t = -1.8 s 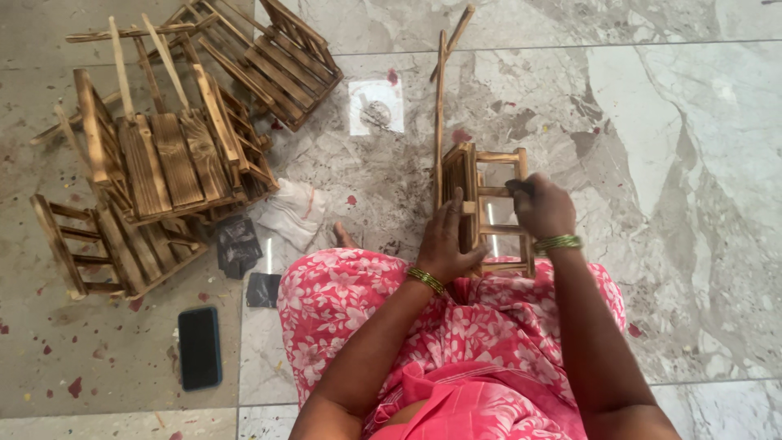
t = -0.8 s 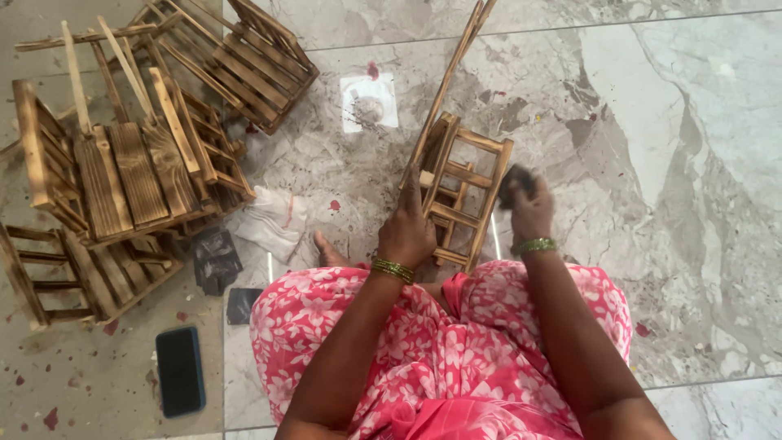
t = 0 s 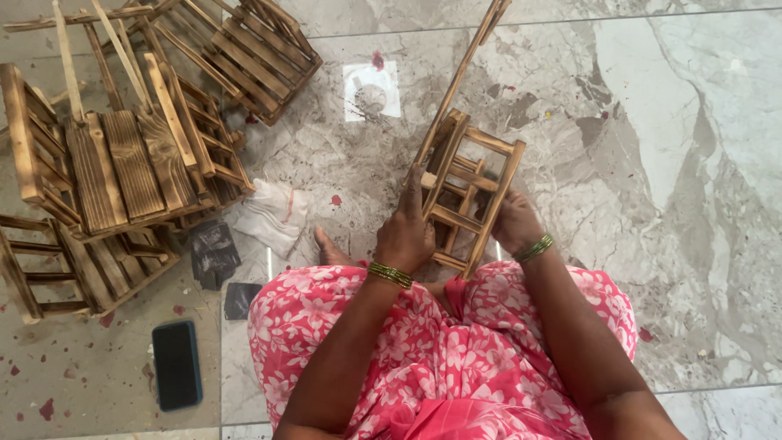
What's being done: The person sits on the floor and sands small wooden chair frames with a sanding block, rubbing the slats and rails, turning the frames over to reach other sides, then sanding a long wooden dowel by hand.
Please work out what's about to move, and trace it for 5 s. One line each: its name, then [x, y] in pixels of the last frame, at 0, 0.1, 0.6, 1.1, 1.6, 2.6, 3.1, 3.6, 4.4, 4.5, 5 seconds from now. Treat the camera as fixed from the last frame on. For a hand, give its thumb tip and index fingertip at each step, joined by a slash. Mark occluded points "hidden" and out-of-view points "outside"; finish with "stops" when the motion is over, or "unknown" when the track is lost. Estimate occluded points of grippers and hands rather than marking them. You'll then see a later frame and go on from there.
miniature wooden cart frame with T-shaped pole: [466, 189] [466, 189] [466, 190] [470, 190] [469, 189] [467, 179] [469, 174] [482, 209] [488, 209] stops
folded black sandpaper piece: [494, 196] [492, 183] [487, 206] [488, 207] [492, 205] [513, 173] [472, 188] [467, 217] [466, 210] [471, 244] [466, 248]
left hand: [422, 231]/[408, 164] [422, 230]/[409, 163] [423, 231]/[408, 164] [424, 231]/[411, 166] [425, 231]/[410, 165] [438, 215]/[405, 168] [435, 225]/[425, 185] [435, 198]/[429, 178] [427, 216]/[424, 169] stops
right hand: [486, 191]/[479, 180] [489, 191]/[483, 178] [481, 201]/[474, 193] [487, 207]/[484, 197] [499, 197]/[496, 184] [512, 177]/[508, 174] [474, 186]/[471, 181] [475, 212]/[471, 212] [476, 218]/[472, 220] [476, 240]/[474, 239] [473, 246]/[472, 242]

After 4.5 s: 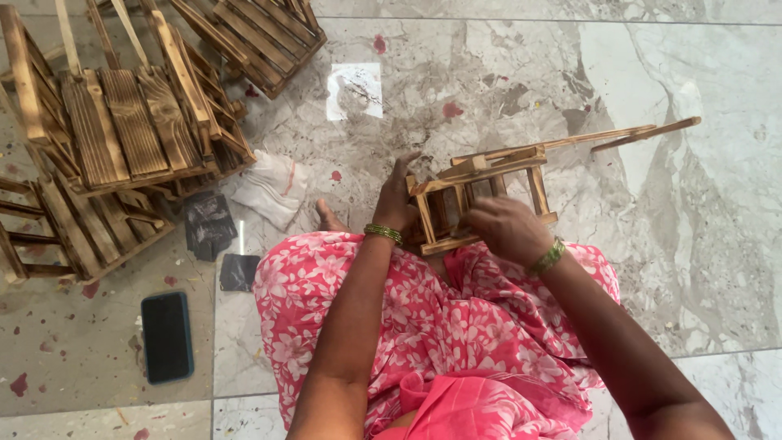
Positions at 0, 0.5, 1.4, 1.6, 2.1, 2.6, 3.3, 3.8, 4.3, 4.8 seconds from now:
miniature wooden cart frame with T-shaped pole: [478, 198] [478, 198] [477, 197] [478, 196] [479, 197] [482, 195] [457, 152] [409, 144] [404, 144] [414, 158]
folded black sandpaper piece: [462, 227] [456, 231] [457, 197] [466, 222] [463, 224] [485, 222] [565, 202] [535, 198] [465, 199] [473, 154]
left hand: [417, 203]/[417, 155] [415, 201]/[417, 156] [418, 201]/[416, 157] [418, 201]/[418, 158] [415, 203]/[420, 158] [413, 203]/[415, 154] [429, 169]/[419, 153] [353, 129]/[336, 115] [438, 209]/[424, 171] [440, 226]/[435, 218]
right hand: [467, 223]/[465, 222] [464, 229]/[462, 225] [468, 206]/[466, 202] [470, 222]/[469, 218] [470, 219]/[468, 217] [494, 217]/[489, 215] [563, 199]/[561, 195] [535, 200]/[533, 194] [465, 202]/[465, 198] [472, 158]/[470, 159]

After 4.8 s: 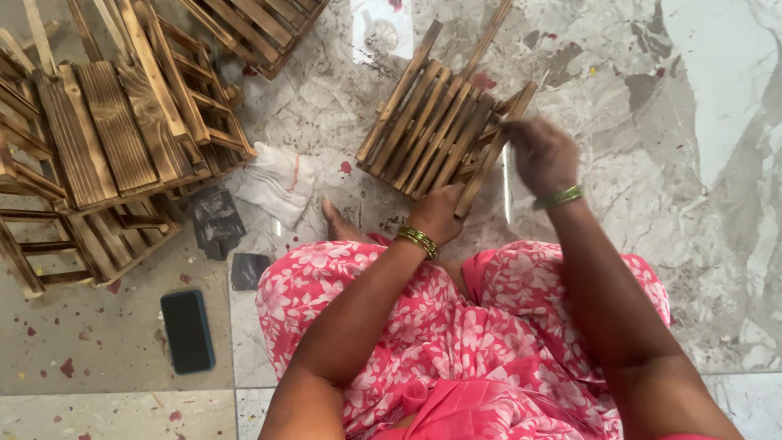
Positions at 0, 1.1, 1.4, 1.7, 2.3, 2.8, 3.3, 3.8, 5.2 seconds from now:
miniature wooden cart frame with T-shaped pole: [440, 128] [441, 135] [442, 131] [437, 126] [432, 104] [438, 122] stops
folded black sandpaper piece: [508, 126] [511, 116] [494, 161] [490, 160] [527, 124] [484, 154] [481, 174] [513, 157] [485, 173]
left hand: [467, 206]/[462, 197] [453, 223]/[456, 209] [436, 221]/[442, 198] [397, 196]/[407, 171] [439, 171]/[446, 129] [453, 186]/[462, 169] stops
right hand: [507, 131]/[505, 132] [519, 121]/[516, 115] [493, 171]/[490, 163] [487, 169]/[487, 160] [529, 122]/[528, 118] [479, 164]/[477, 154] [484, 180]/[485, 170] [505, 164]/[509, 156] [487, 176]/[486, 165]

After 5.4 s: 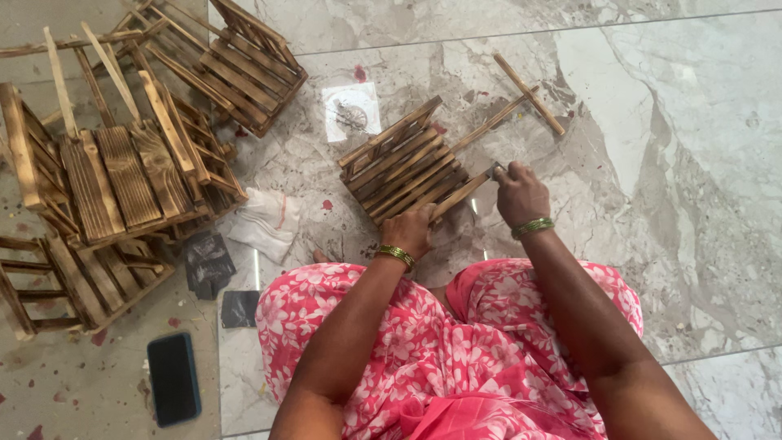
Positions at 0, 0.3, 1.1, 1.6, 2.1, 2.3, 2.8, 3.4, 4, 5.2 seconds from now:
miniature wooden cart frame with T-shaped pole: [409, 167] [409, 168] [410, 166] [408, 161] [412, 163] [425, 166] stops
folded black sandpaper piece: [497, 170] [446, 210] [503, 169] [500, 171] [454, 193] [447, 225] [445, 228] [449, 224] [466, 192] [447, 229]
left hand: [428, 225]/[433, 207] [425, 224]/[432, 206] [427, 228]/[431, 196] [409, 224]/[411, 207] [435, 228]/[437, 210] [438, 225]/[444, 214] [432, 230]/[445, 216] [432, 230]/[441, 216] stops
right hand: [502, 177]/[495, 170] [449, 212]/[443, 202] [501, 166]/[498, 158] [499, 169]/[495, 159] [467, 202]/[456, 190] [458, 230]/[448, 223] [454, 231]/[453, 230] [454, 229]/[452, 223] [470, 198]/[461, 189] [446, 233]/[442, 226]

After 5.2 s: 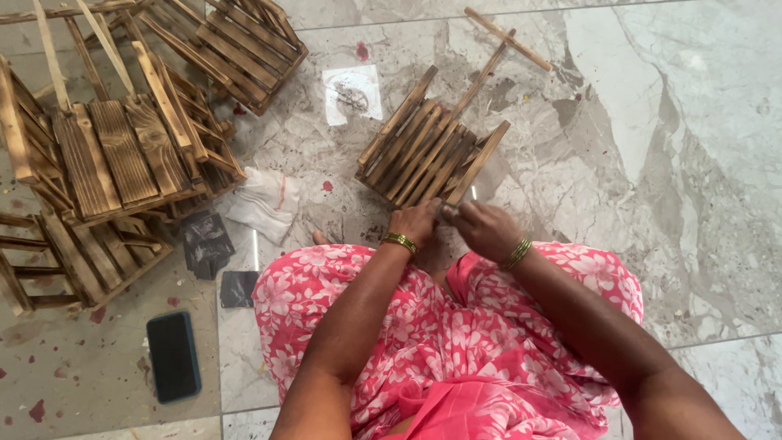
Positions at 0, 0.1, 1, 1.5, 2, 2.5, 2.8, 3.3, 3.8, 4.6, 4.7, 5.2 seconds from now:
miniature wooden cart frame with T-shaped pole: [425, 147] [425, 147] [425, 146] [425, 146] [424, 146] [416, 143] [416, 142] [460, 180] [463, 189] [475, 187] [473, 191] [448, 181]
folded black sandpaper piece: [448, 214] [457, 196] [449, 211] [454, 206] [449, 209] [523, 154] [526, 151] [560, 144] [489, 147] [405, 183] [428, 177] [550, 159]
left hand: [432, 213]/[440, 203] [431, 214]/[439, 204] [432, 212]/[440, 202] [432, 212]/[441, 203] [429, 212]/[436, 202] [443, 193]/[436, 184] [410, 177]/[423, 181] [397, 168]/[413, 164] [439, 194]/[432, 182] [429, 190]/[430, 180] [439, 199]/[438, 184] [401, 170]/[393, 173]
right hand: [447, 217]/[443, 211] [459, 202]/[452, 193] [454, 216]/[444, 208] [463, 216]/[449, 207] [449, 209]/[444, 204] [513, 154]/[516, 147] [520, 149]/[523, 149] [556, 141]/[559, 144] [484, 149]/[476, 148] [417, 192]/[409, 183] [429, 182]/[427, 178] [547, 160]/[549, 150]

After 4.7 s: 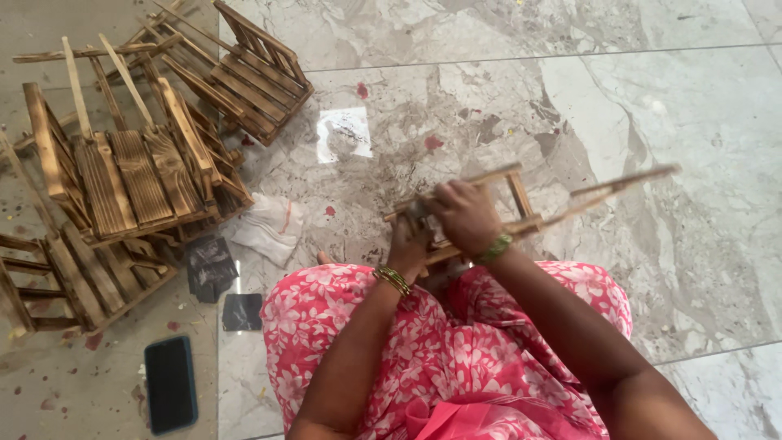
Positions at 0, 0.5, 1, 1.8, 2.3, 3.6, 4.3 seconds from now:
miniature wooden cart frame with T-shaped pole: [464, 218] [440, 208] [419, 185] [357, 135] [330, 108] [455, 113] [452, 142]
folded black sandpaper piece: [423, 204] [534, 187] [543, 194] [532, 189] [443, 250] [509, 164] [501, 166]
left hand: [433, 225]/[432, 211] [396, 198]/[388, 202] [445, 197]/[438, 155] [378, 143]/[386, 136] [367, 150]/[367, 133] [411, 154]/[429, 134] [404, 155]/[423, 139]
right hand: [424, 209]/[421, 205] [531, 188]/[533, 178] [538, 195]/[538, 194] [528, 194]/[531, 185] [438, 254]/[434, 248] [506, 167]/[505, 165] [500, 168]/[500, 164]

